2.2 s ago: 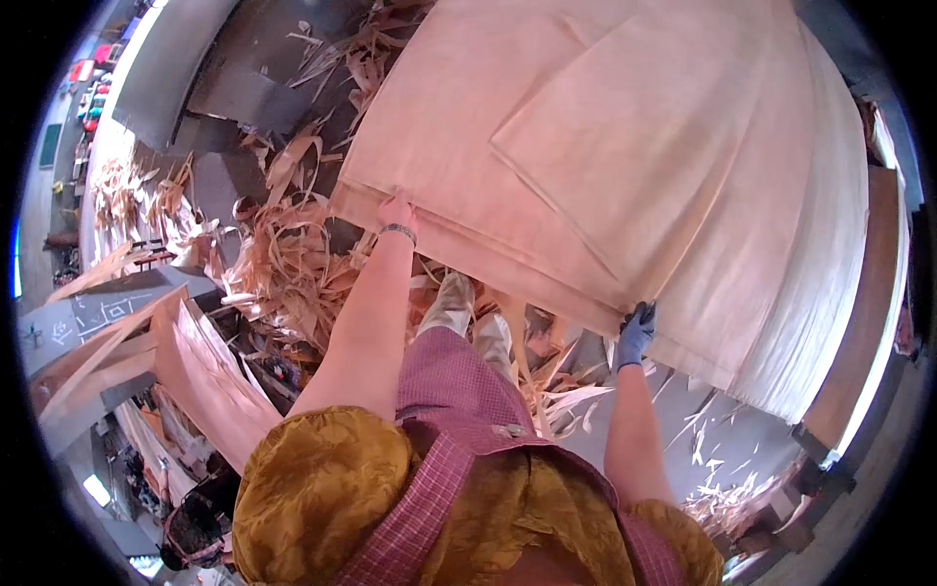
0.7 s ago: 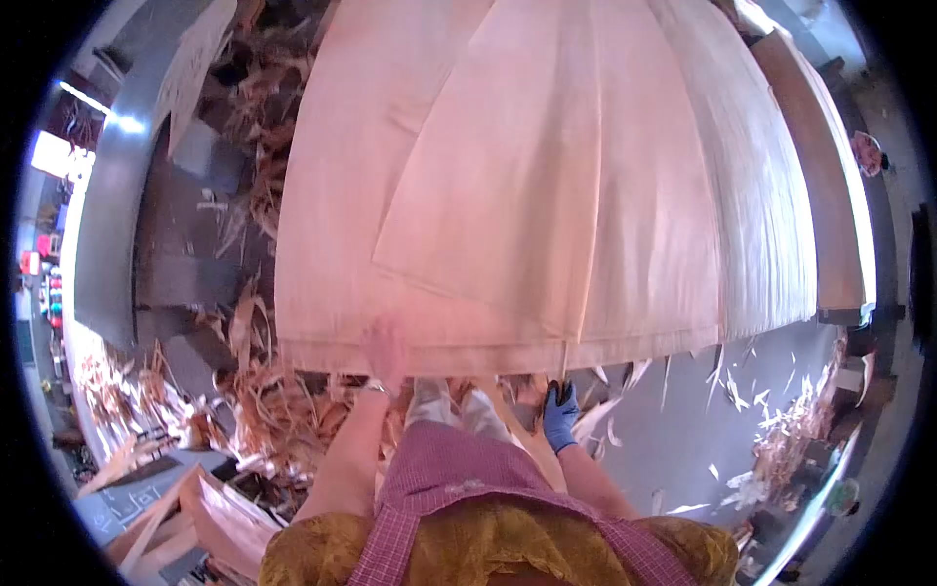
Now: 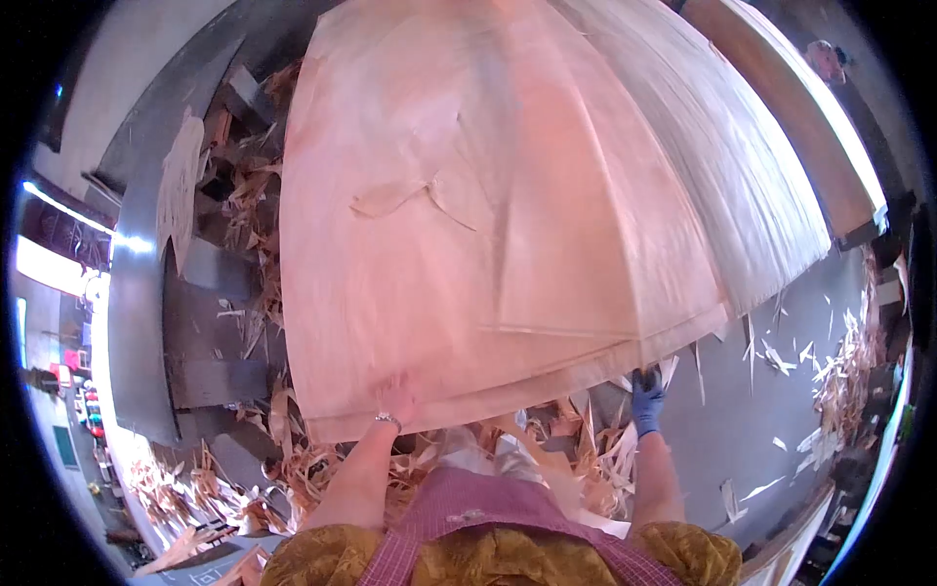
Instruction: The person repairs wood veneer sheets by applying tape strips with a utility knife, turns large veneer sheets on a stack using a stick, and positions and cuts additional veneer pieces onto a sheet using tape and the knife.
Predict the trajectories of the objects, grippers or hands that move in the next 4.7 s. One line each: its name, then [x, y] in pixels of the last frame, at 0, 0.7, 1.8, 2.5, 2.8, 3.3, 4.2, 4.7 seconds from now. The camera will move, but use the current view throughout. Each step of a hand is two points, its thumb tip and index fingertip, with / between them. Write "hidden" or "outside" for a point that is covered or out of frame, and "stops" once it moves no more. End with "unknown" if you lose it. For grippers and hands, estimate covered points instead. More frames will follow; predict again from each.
long thin bamboo stick: [612, 198] [584, 129] [577, 139] [580, 141] [557, 99] [311, 279] [130, 321] [84, 367]
utility knife: hidden hidden hidden hidden hidden [413, 396] [193, 424] [123, 417]
large plain veneer sheet: [571, 190] [616, 150] [593, 171] [599, 181] [506, 103] stops
curled veneer scrap: [414, 195] [414, 195] [426, 224] [334, 268] hidden hidden hidden hidden
left hand: [415, 398]/[407, 372] [409, 394]/[405, 385] [425, 170]/[416, 181] [324, 240]/[330, 245] [309, 459]/[309, 463] [383, 563]/[380, 568] [236, 538]/[238, 537] [212, 534]/[214, 535]
right hand: [635, 375]/[645, 371] [636, 274]/[643, 281] [600, 231]/[610, 236] [601, 231]/[612, 235] [608, 230]/[618, 234] [397, 387]/[406, 399] [181, 401]/[185, 409] [117, 408]/[122, 414]

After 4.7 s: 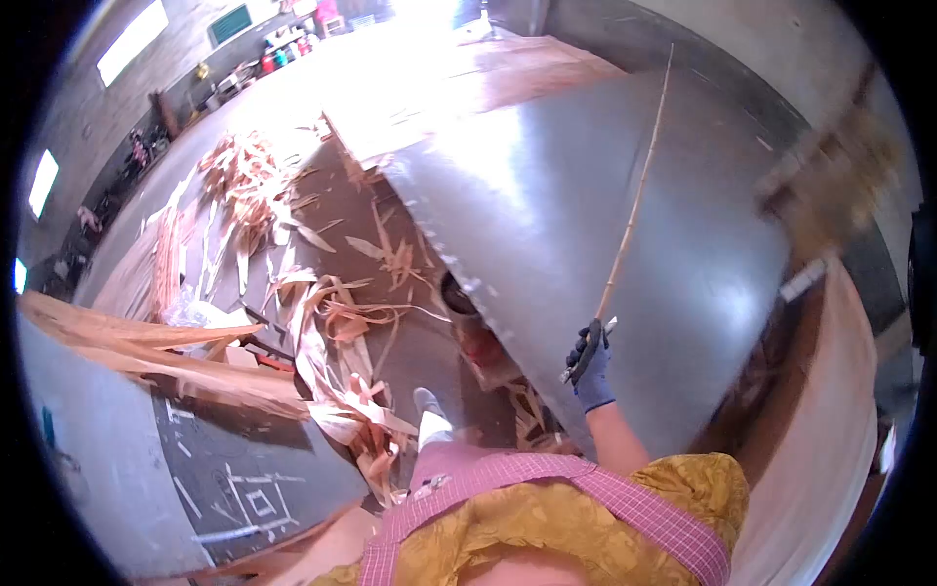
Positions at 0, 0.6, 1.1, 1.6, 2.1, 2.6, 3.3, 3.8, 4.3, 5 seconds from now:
long thin bamboo stick: [641, 183] [446, 67] [406, 53] [383, 44] [371, 63] [357, 67] [369, 85] [375, 94] [386, 89] [389, 102]
utility knife: [590, 349] [414, 153] [371, 110] [345, 94] [330, 96] [334, 99] [338, 95] [345, 86] [356, 105] [366, 127]
large veneer sheet with dark blemish and notch: [490, 73] [490, 73] [490, 73] [490, 73] [490, 73] [490, 73] [365, 78] [382, 76] [396, 85] [399, 105]
left hand: [380, 504]/[378, 502] [259, 254]/[255, 255] [258, 221]/[254, 222] [289, 111]/[287, 115] [327, 86]/[328, 94] [326, 81]/[323, 84] [318, 107]/[316, 111] [318, 117]/[316, 120] [322, 118]/[320, 119] [333, 124]/[331, 126]
right hand: [598, 320]/[588, 336] [420, 137]/[415, 148] [376, 100]/[371, 106] [353, 85]/[350, 90] [334, 92]/[333, 96] [332, 99]/[333, 99] [337, 95]/[337, 95] [343, 87]/[342, 87] [353, 105]/[354, 105] [366, 127]/[368, 128]

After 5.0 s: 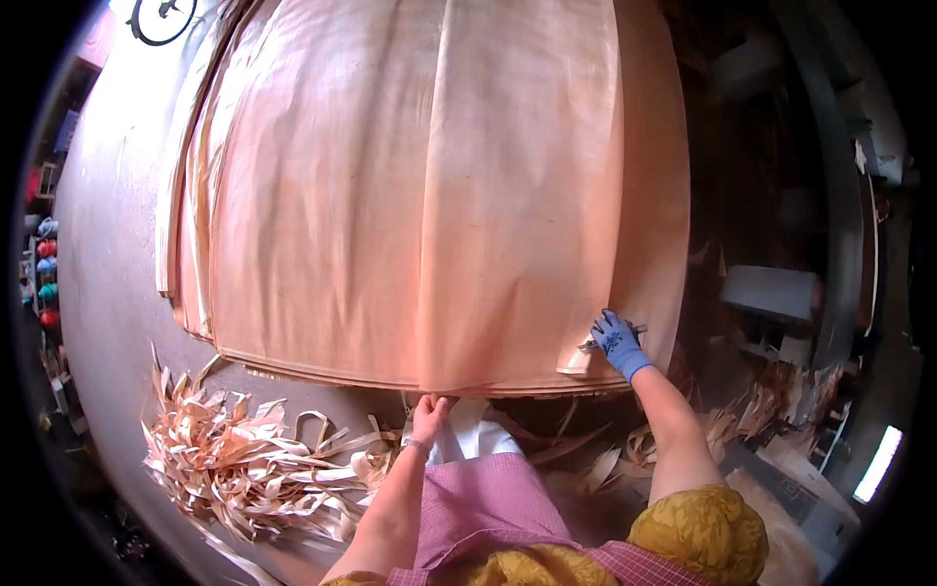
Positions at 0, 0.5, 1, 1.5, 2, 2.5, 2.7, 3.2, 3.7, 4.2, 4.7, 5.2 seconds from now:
long thin bamboo stick: [430, 190] [491, 111] [555, 64] [623, 56] [895, 234] hidden hidden hidden hidden hidden [901, 274] hidden
utility knife: [611, 338] [514, 447] [559, 440] [570, 443] [742, 518] [829, 487] [842, 454] [886, 412] [883, 386] [878, 362] [871, 339] [847, 350]
large veneer sheet with dark blemish and notch: [520, 190] [577, 140] [618, 111] [692, 139] [878, 242] [905, 357] [895, 328] [901, 306] [908, 314] [911, 329] [903, 303] [884, 295]
left hand: [444, 397]/[442, 401] [513, 472]/[510, 451] [498, 505]/[499, 492] [425, 468]/[423, 461] [495, 450]/[489, 441] [739, 435]/[729, 425] [773, 404]/[762, 397] [854, 358]/[849, 355] [861, 367]/[857, 365] [861, 359]/[857, 356] stops
right hand: [599, 336]/[596, 329] [498, 447]/[512, 428] [560, 428]/[570, 420] [579, 424]/[567, 426] [760, 494]/[749, 505] [853, 456]/[846, 470] [861, 431]/[860, 435] [897, 399]/[895, 396] unknown

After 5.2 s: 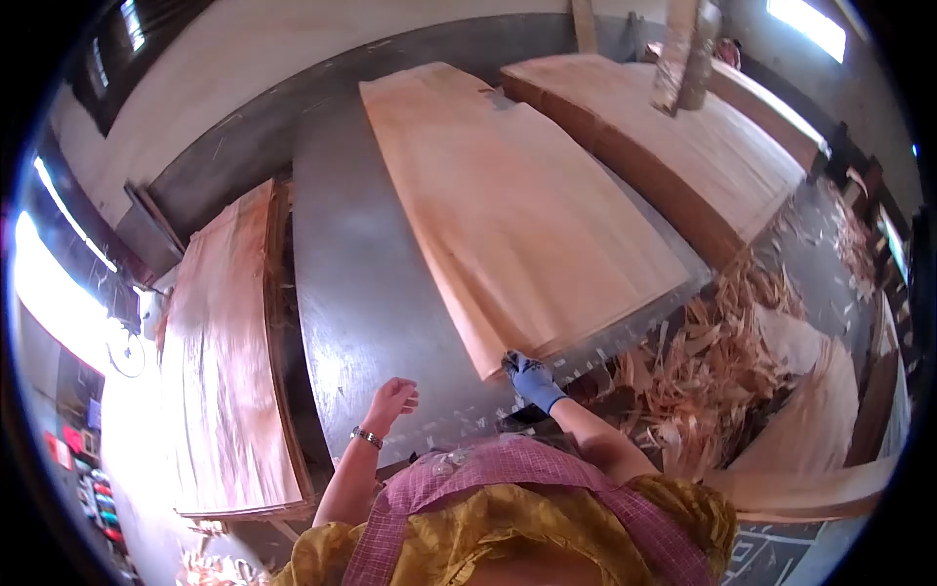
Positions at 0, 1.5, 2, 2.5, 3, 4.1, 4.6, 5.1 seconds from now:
long thin bamboo stick: hidden [406, 251] [394, 254] [362, 263] [393, 278] [497, 238] [521, 251] [481, 253]
utility knife: [512, 363] [464, 361] [480, 394] [441, 388] [461, 370] [586, 331] [581, 328] [544, 338]
large veneer sheet with dark blemish and notch: [512, 205] [439, 209] [424, 226] [408, 225] [397, 232] [433, 225] [449, 229] [443, 236]
left hand: [409, 388]/[412, 387] [355, 313]/[358, 317] [322, 348]/[323, 353] [314, 347]/[316, 351] [302, 367]/[306, 371] [342, 409]/[341, 414] [331, 406]/[332, 409] [337, 412]/[335, 417]
right hand: [508, 361]/[514, 355] [448, 363]/[462, 341] [469, 371]/[466, 372] [423, 375]/[435, 383] [443, 366]/[462, 362] [577, 329]/[589, 318] [567, 326]/[585, 314] [529, 333]/[541, 332]

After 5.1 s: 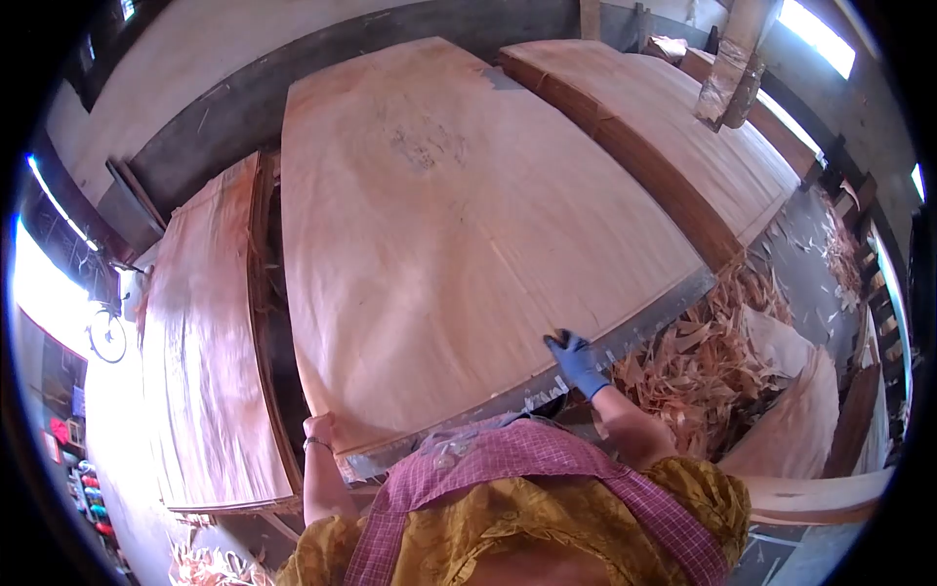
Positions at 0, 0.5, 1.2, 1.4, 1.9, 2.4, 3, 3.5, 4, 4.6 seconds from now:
long thin bamboo stick: [501, 252] [417, 274] [318, 230] stops
utility knife: [561, 344] [486, 397] [662, 450] [700, 440] [756, 422] [782, 380] [756, 366] [739, 356] [752, 352] [796, 308]
large veneer sheet with dark blemish and notch: [454, 227] [451, 231] [510, 180] stops
narrow rectangular veneer piece: [779, 340] [779, 340] [779, 340] [779, 340] [779, 340] [779, 340] [779, 340] [779, 340] [762, 339] [795, 309]
thin veneer offcut strip: hidden hidden hidden hidden hidden [791, 319] [775, 322] [768, 349] hidden hidden
left hand: [333, 413]/[330, 418] [322, 417]/[303, 415] [552, 367]/[545, 346] [535, 348]/[522, 341] [736, 254]/[738, 240] [767, 280]/[764, 273] [758, 299]/[754, 296] [757, 295]/[753, 294] [756, 293]/[753, 291] [777, 303]/[773, 302]
right hand: [547, 339]/[557, 336] [478, 394]/[484, 383] [661, 445]/[659, 450] [701, 440]/[699, 446] [759, 413]/[755, 419] [784, 374]/[780, 382] [758, 332]/[759, 334] [740, 353]/[737, 358] [752, 349]/[751, 351] [797, 308]/[797, 309]

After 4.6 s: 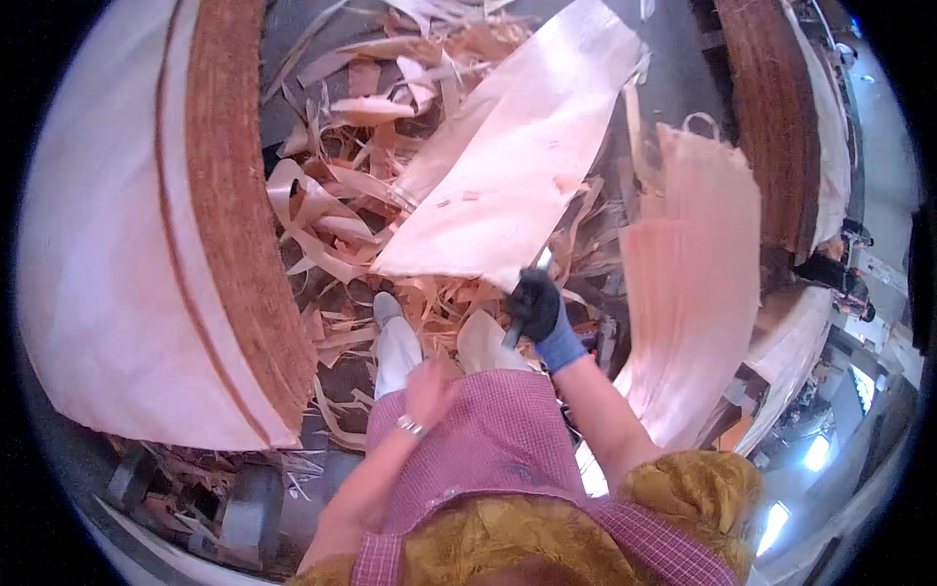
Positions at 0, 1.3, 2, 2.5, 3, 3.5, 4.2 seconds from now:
utility knife: [527, 300] hidden [175, 550] [160, 562] [170, 571] [182, 581] [150, 546]
narrow rectangular veneer piece: [520, 154] outside outside outside [209, 575] [199, 570] [199, 571]
left hand: [458, 385]/[445, 364] outside outside outside outside outside/[257, 585] [206, 575]/[204, 571]
right hand: [532, 273]/[530, 283] outside/[267, 577] [181, 555]/[175, 547] [163, 563]/[160, 560] [171, 572]/[169, 569] [183, 582]/[186, 585] [151, 546]/[156, 551]

